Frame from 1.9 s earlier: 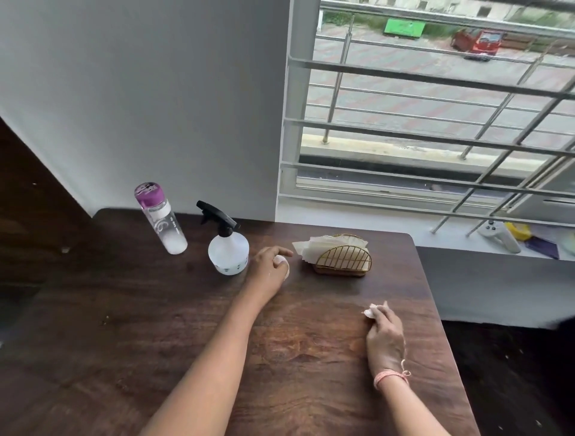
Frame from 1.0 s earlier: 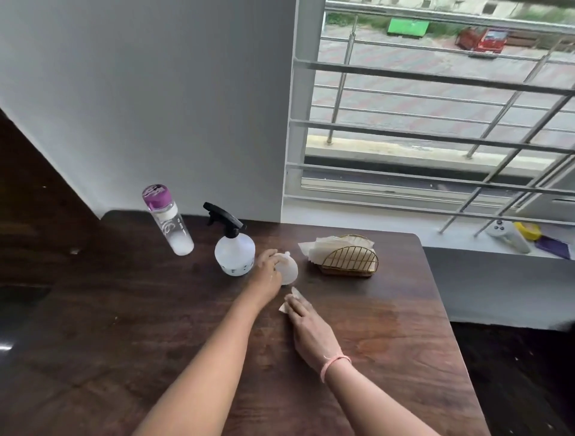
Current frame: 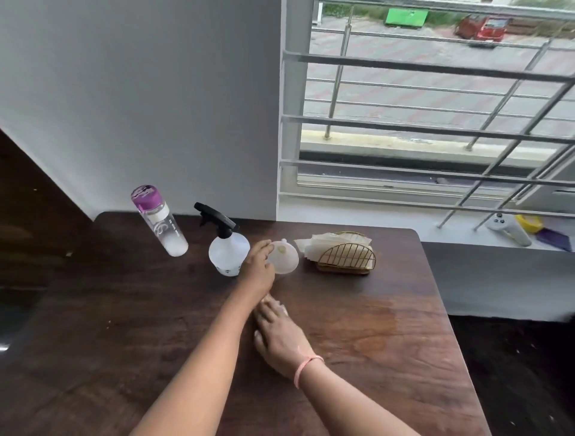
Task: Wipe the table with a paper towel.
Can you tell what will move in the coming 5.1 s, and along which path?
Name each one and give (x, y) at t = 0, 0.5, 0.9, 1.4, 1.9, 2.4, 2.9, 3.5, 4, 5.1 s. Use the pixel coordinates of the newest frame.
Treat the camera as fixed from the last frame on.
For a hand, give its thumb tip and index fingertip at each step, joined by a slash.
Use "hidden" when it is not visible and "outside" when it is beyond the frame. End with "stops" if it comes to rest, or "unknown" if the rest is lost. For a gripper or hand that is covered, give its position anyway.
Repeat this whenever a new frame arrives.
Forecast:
crumpled white paper towel: (281, 308) (384, 306) (220, 353) (192, 352) (149, 359) (136, 343) (93, 393) (113, 346) hidden (168, 337)
white plastic funnel: (283, 257) (287, 275) (282, 273) stops
left hand: (264, 264)/(272, 245) (272, 276)/(286, 264) (233, 287)/(253, 279) (140, 315)/(151, 298) (64, 334)/(69, 318) (55, 340)/(54, 323) (55, 341)/(54, 322) (58, 340)/(55, 321) (48, 342)/(47, 323) (55, 340)/(58, 322)
right hand: (258, 328)/(259, 303) (372, 323)/(374, 309) (213, 410)/(207, 378) (209, 365)/(201, 336) (150, 361)/(149, 357) (141, 342)/(142, 348) (94, 393)/(98, 395) (138, 341)/(118, 347) (94, 351)/(90, 351) (171, 357)/(175, 349)

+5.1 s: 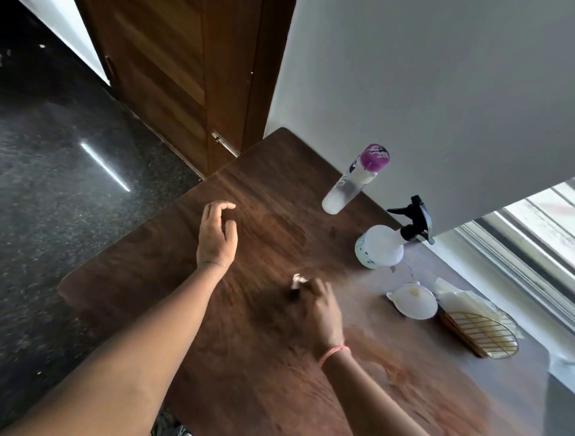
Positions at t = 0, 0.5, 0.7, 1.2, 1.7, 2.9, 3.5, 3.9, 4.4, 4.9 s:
crumpled white paper towel: (298, 281) (358, 301) (266, 309) (268, 251) (226, 238) (218, 245) (219, 283) (333, 268) (329, 301) (381, 338)
left hand: (226, 221)/(232, 207) (227, 223)/(235, 213) (217, 222)/(230, 210) (122, 258)/(131, 236) (124, 254)/(135, 237) (200, 244)/(211, 228) (200, 245)/(212, 229) (201, 244)/(213, 230) (294, 272)/(309, 260) (337, 301)/(359, 299)
right hand: (294, 300)/(297, 294) (358, 315)/(353, 311) (264, 322)/(264, 315) (276, 261)/(267, 255) (233, 251)/(228, 242) (220, 253)/(221, 252) (221, 293)/(217, 289) (342, 276)/(334, 269) (329, 307)/(327, 309) (320, 346)/(316, 333)

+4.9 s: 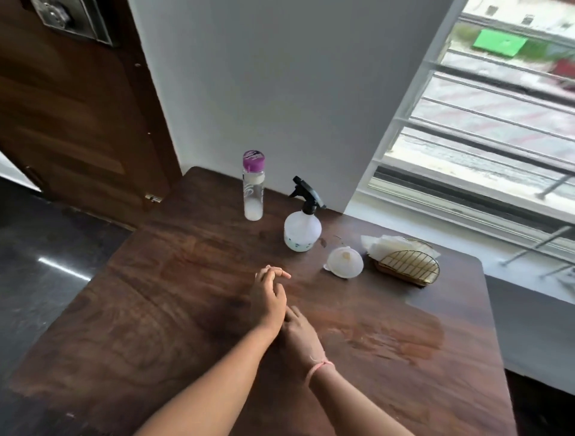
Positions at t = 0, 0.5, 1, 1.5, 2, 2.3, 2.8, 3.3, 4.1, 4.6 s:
crumpled white paper towel: (328, 305) (384, 318) (383, 334) (340, 329) (369, 314) (404, 323) (493, 355) (574, 407) outside outside
left hand: (274, 288)/(288, 278) (298, 301)/(314, 292) (309, 306)/(326, 300) (312, 307)/(329, 303) (368, 313)/(374, 308) (406, 326)/(415, 319) (484, 359)/(501, 350) (571, 402)/outside outside (574, 376)/(564, 361)
right hand: (273, 333)/(268, 324) (386, 326)/(382, 325) (387, 346)/(383, 345) (343, 337)/(336, 333) (367, 314)/(365, 305) (399, 321)/(406, 314) (488, 352)/(498, 349) (563, 398)/outside outside outside/(572, 366)

